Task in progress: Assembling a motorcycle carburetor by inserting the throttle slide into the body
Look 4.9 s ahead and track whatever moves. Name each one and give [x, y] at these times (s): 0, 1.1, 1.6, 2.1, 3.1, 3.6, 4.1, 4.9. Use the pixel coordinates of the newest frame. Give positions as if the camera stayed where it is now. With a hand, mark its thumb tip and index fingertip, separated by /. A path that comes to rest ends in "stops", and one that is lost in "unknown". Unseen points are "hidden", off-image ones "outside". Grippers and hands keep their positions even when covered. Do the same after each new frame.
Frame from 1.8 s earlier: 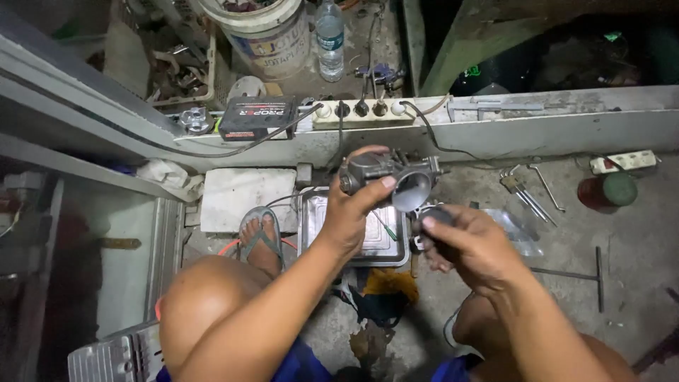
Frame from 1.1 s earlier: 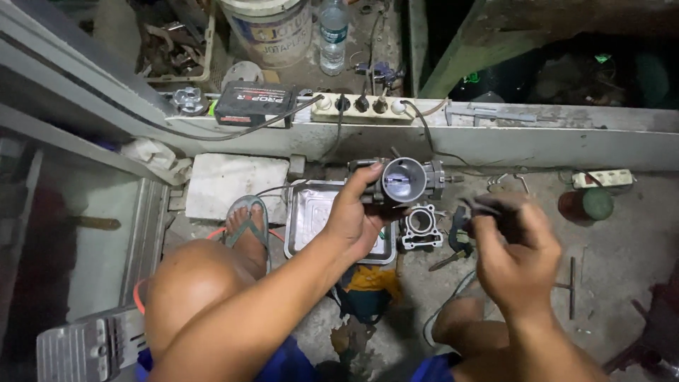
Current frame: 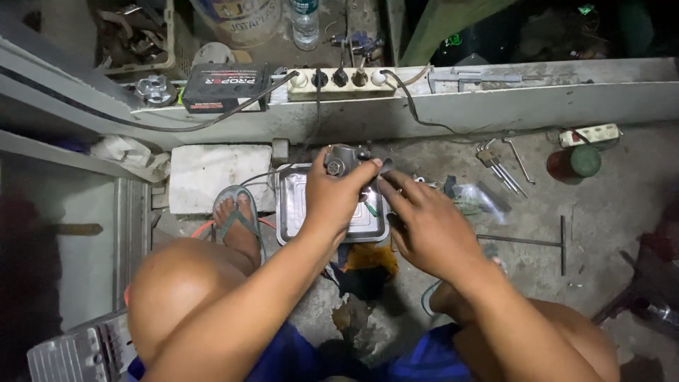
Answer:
left hand: [377, 162]/[358, 158] [372, 165]/[354, 163] [370, 164]/[349, 154] [369, 158]/[350, 161] [374, 160]/[348, 148] [371, 162]/[348, 154] [378, 164]/[353, 158] [368, 163]/[347, 160]
right hand: [396, 227]/[380, 186] [375, 230]/[366, 185] [378, 239]/[368, 185] [382, 215]/[367, 184] [402, 217]/[381, 167] [370, 241]/[372, 175] [387, 221]/[371, 184] [374, 230]/[368, 182]

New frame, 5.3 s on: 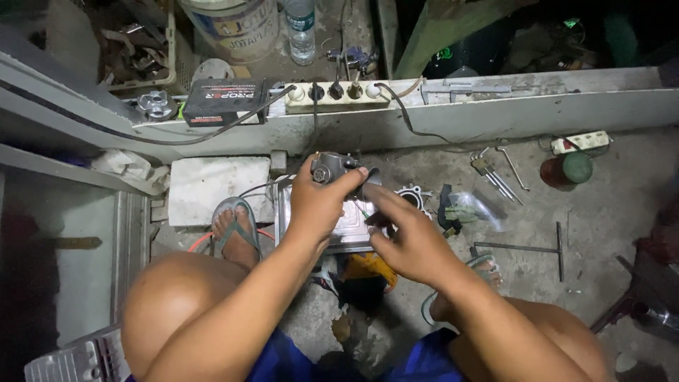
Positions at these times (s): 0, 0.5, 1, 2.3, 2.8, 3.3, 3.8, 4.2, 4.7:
grey metal carburetor body: [336, 170] [335, 170] [339, 170] [339, 169] [348, 174] [349, 176] [354, 182] stops
left hand: [363, 172]/[343, 168] [364, 173]/[345, 172] [368, 168]/[347, 166] [365, 168]/[346, 166] [375, 180]/[350, 171] [375, 188]/[353, 165] [379, 197]/[356, 167] [380, 199]/[354, 167] [369, 183]/[340, 160]
right hand: [377, 235]/[363, 192] [378, 228]/[373, 177] [368, 234]/[365, 195] [379, 231]/[366, 195] [378, 198]/[382, 187] [378, 197]/[393, 194] [376, 199]/[382, 209] [378, 194]/[401, 179] [366, 202]/[367, 199]

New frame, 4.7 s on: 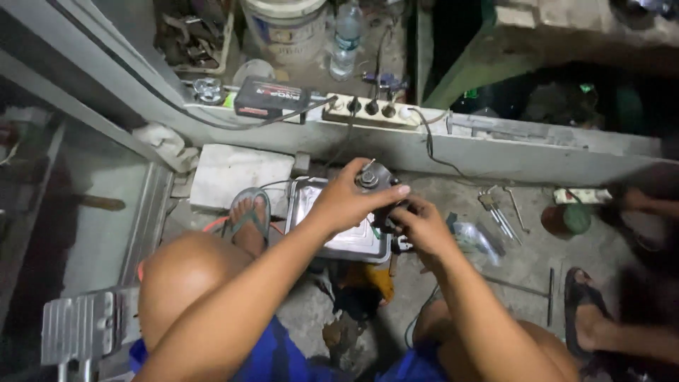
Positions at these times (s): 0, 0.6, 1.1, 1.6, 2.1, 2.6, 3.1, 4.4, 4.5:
grey metal carburetor body: [380, 188] [395, 186] [385, 190] [384, 192] [381, 191] [384, 196] [382, 206] stops
left hand: [402, 189]/[373, 168] [418, 176]/[399, 162] [409, 174]/[388, 170] [407, 170]/[389, 171] [404, 163]/[389, 169] [408, 168]/[394, 176] [406, 179]/[396, 188] [404, 168]/[397, 186] [403, 167]/[397, 185]
right hand: [388, 210]/[388, 208] [391, 203]/[386, 214] [395, 207]/[394, 203] [390, 206]/[389, 206] [391, 202]/[392, 208] [396, 201]/[397, 215] [395, 212]/[412, 228] [396, 204]/[403, 224] [397, 203]/[403, 222]

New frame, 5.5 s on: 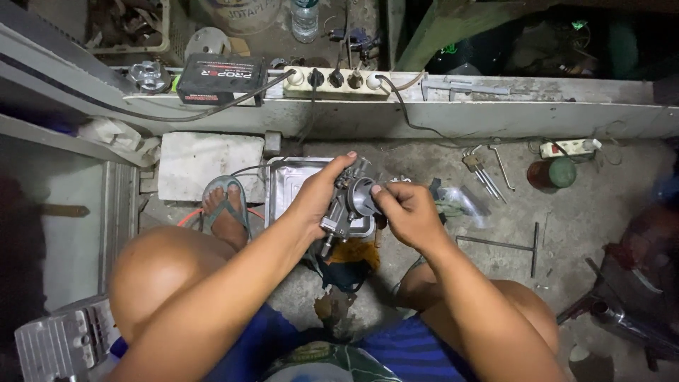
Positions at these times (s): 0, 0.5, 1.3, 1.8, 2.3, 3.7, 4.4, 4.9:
grey metal carburetor body: [351, 198] [352, 197] [353, 188] [352, 188] [353, 184] [341, 177] [339, 171] [340, 170]
left hand: [358, 157]/[361, 173] [357, 157]/[362, 174] [362, 152]/[356, 154] [362, 154]/[357, 157] [355, 144]/[352, 154] [337, 133]/[340, 151] [331, 129]/[332, 148] [332, 129]/[331, 150]
right hand: [375, 190]/[380, 219] [374, 192]/[380, 216] [366, 185]/[369, 209] [365, 188]/[372, 208] [358, 191]/[368, 194] [364, 211]/[355, 180] [359, 222]/[351, 181] [363, 222]/[353, 181]

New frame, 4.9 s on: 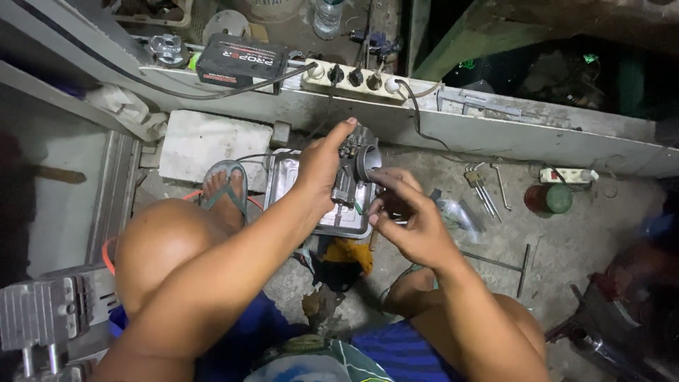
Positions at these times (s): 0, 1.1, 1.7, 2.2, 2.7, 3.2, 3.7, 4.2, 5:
grey metal carburetor body: [355, 164] [354, 166] [355, 170] [355, 171] [359, 173] [364, 168] [359, 164] [387, 168] [405, 166]
left hand: [353, 123]/[348, 144] [361, 121]/[355, 144] [363, 128]/[355, 148] [364, 131]/[351, 147] [370, 138]/[352, 145] [386, 159]/[360, 149] [376, 157]/[352, 146] [409, 190]/[384, 137] [353, 128]/[365, 144]
right hand: [372, 219]/[368, 177] [382, 207]/[369, 177] [373, 203]/[367, 187] [379, 197]/[370, 189] [372, 205]/[367, 200] [381, 190]/[381, 196] [371, 196]/[365, 204] [412, 184]/[397, 193] [431, 169]/[420, 187]

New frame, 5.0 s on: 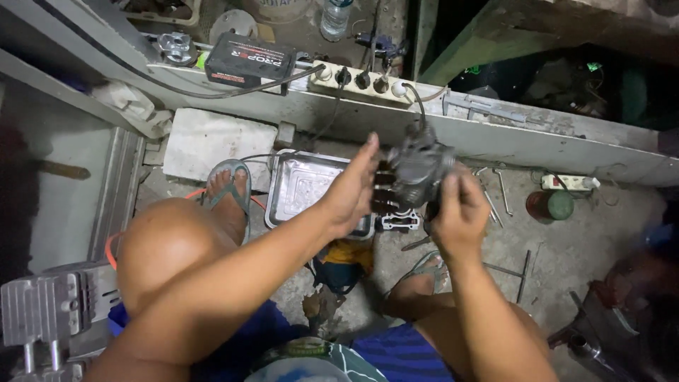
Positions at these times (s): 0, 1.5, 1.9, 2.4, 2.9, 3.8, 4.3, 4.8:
grey metal carburetor body: [418, 170] [398, 181] [410, 158] [399, 176] [405, 161] [399, 193] [398, 168] [398, 182]
left hand: [370, 130]/[377, 147] [406, 153]/[408, 163] [418, 191]/[395, 115] [377, 131]/[415, 170] [412, 203]/[391, 132] [401, 146]/[418, 179] [411, 197]/[388, 140] [373, 138]/[417, 181]
right hand: [444, 174]/[433, 191] [419, 182]/[406, 184] [433, 172]/[420, 173] [422, 186]/[417, 181] [438, 176]/[424, 180] [423, 188]/[412, 191] [422, 176]/[415, 184] [430, 180]/[422, 181]

